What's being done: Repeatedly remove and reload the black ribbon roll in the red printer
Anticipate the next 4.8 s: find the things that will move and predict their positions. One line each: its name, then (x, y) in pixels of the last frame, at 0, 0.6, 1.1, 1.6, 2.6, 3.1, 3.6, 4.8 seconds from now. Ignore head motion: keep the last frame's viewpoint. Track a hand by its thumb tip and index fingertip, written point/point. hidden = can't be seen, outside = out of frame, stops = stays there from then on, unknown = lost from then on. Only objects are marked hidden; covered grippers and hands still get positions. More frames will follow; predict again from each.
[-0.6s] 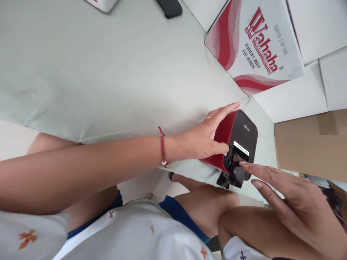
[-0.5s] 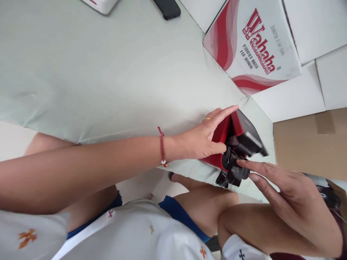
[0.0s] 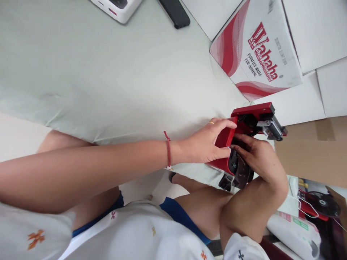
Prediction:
red printer's hinged lid: (259, 119) (259, 119) (259, 119) (259, 119) (259, 119) (259, 120) (246, 134) (261, 119)
black ribbon roll: (241, 160) (268, 158) (274, 168) (282, 182) (237, 156) hidden hidden hidden
left hand: (228, 151)/(238, 130) (228, 150)/(237, 131) (227, 151)/(236, 131) (227, 151)/(236, 133) (228, 150)/(234, 132) (235, 173)/(238, 179) (248, 193)/(244, 192) (227, 151)/(242, 118)
right hand: (233, 143)/(227, 134) (269, 161)/(269, 154) (238, 162)/(234, 153) (278, 189)/(270, 178) (299, 137)/(307, 122) (267, 134)/(278, 115) (260, 161)/(253, 150) unknown

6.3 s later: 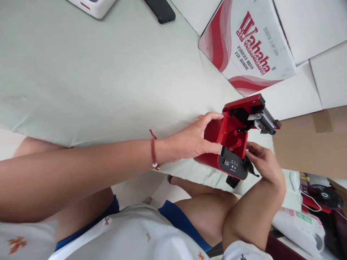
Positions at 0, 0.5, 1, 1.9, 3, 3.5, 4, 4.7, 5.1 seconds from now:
black ribbon roll: (249, 160) (247, 158) (251, 143) (238, 171) (247, 171) (247, 171) (247, 171) (242, 142) (256, 157)
left hand: (221, 149)/(225, 120) (221, 148)/(227, 120) (221, 148)/(227, 120) (228, 173)/(231, 177) (219, 146)/(247, 123) (217, 146)/(247, 111) (218, 147)/(238, 115) (218, 148)/(230, 132) (219, 148)/(229, 132)
right hand: (241, 151)/(238, 145) (246, 163)/(242, 157) (250, 149)/(249, 135) unknown

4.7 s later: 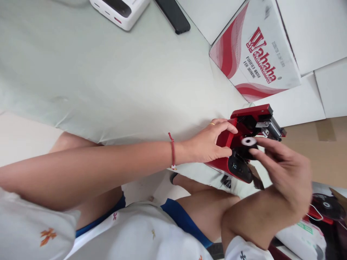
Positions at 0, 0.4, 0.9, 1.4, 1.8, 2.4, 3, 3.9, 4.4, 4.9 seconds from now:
red printer's hinged lid: (259, 120) (259, 120) (259, 120) (259, 120) (259, 120) (259, 120) (254, 130) (247, 136) (259, 121) (259, 121)
black ribbon roll: (248, 147) (260, 162) (269, 167) (284, 176) (238, 150) (245, 169) (247, 171) (249, 172) (249, 172) (240, 152)
left hand: (226, 151)/(237, 137) (227, 151)/(236, 137) (226, 150)/(237, 136) (228, 151)/(236, 139) (229, 152)/(242, 137) (240, 177)/(238, 182) (247, 188)/(240, 191) (230, 149)/(249, 148) (227, 152)/(257, 120) (228, 151)/(242, 134)
right hand: (250, 149)/(253, 140) (260, 157)/(260, 155) (236, 161)/(232, 154) (270, 173)/(267, 160) (237, 147)/(230, 139) (239, 150)/(237, 136) (271, 141)/(270, 129) (253, 153)/(245, 152) (254, 182)/(240, 170) (238, 142)/(231, 135)

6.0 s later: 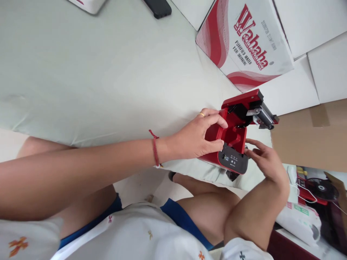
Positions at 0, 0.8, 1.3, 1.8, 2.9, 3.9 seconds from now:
red printer's hinged lid: (250, 108) (250, 108) (250, 108) (248, 110) (239, 126) (250, 109)
black ribbon roll: (246, 150) (251, 149) (232, 150) (232, 159) stops
left hand: (220, 142)/(228, 132) (218, 141)/(227, 127) (219, 142)/(222, 127) (221, 142)/(220, 130) (223, 147)/(246, 142) (215, 140)/(239, 102)
right hand: (243, 151)/(242, 142) (253, 155)/(250, 140) (228, 138)/(218, 129) (291, 116)/(282, 108) (246, 150)/(238, 143) (240, 164)/(230, 157)

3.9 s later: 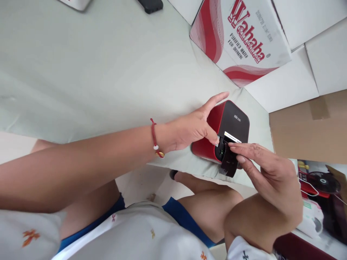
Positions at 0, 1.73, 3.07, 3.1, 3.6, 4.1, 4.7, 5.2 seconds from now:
red printer's hinged lid: (235, 125) (235, 125) (235, 125) (235, 125) (235, 125) (244, 102) (235, 121) (236, 120)
black ribbon roll: (229, 162) hidden (243, 140) (244, 140) (232, 132) hidden hidden (237, 158)
left hand: (213, 135)/(235, 95) (219, 140)/(218, 116) (215, 159)/(242, 144) (214, 162)/(244, 150) (229, 161)/(252, 155) (235, 169)/(233, 173) (237, 171)/(241, 173) (216, 132)/(237, 128)

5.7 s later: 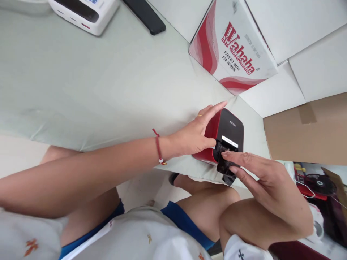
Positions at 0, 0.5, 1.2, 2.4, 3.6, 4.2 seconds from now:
black ribbon roll: (227, 166) (226, 146) (253, 150) (230, 139) (229, 166) (238, 165)
left hand: (211, 141)/(230, 104) (213, 141)/(227, 116) (213, 141)/(221, 123) (211, 141)/(219, 125) (223, 167)/(228, 171) (214, 140)/(231, 138)
right hand: (234, 168)/(221, 160) (224, 137)/(217, 129) (252, 153)/(251, 146) (232, 140)/(229, 130) (243, 140)/(235, 134) (239, 140)/(227, 138)

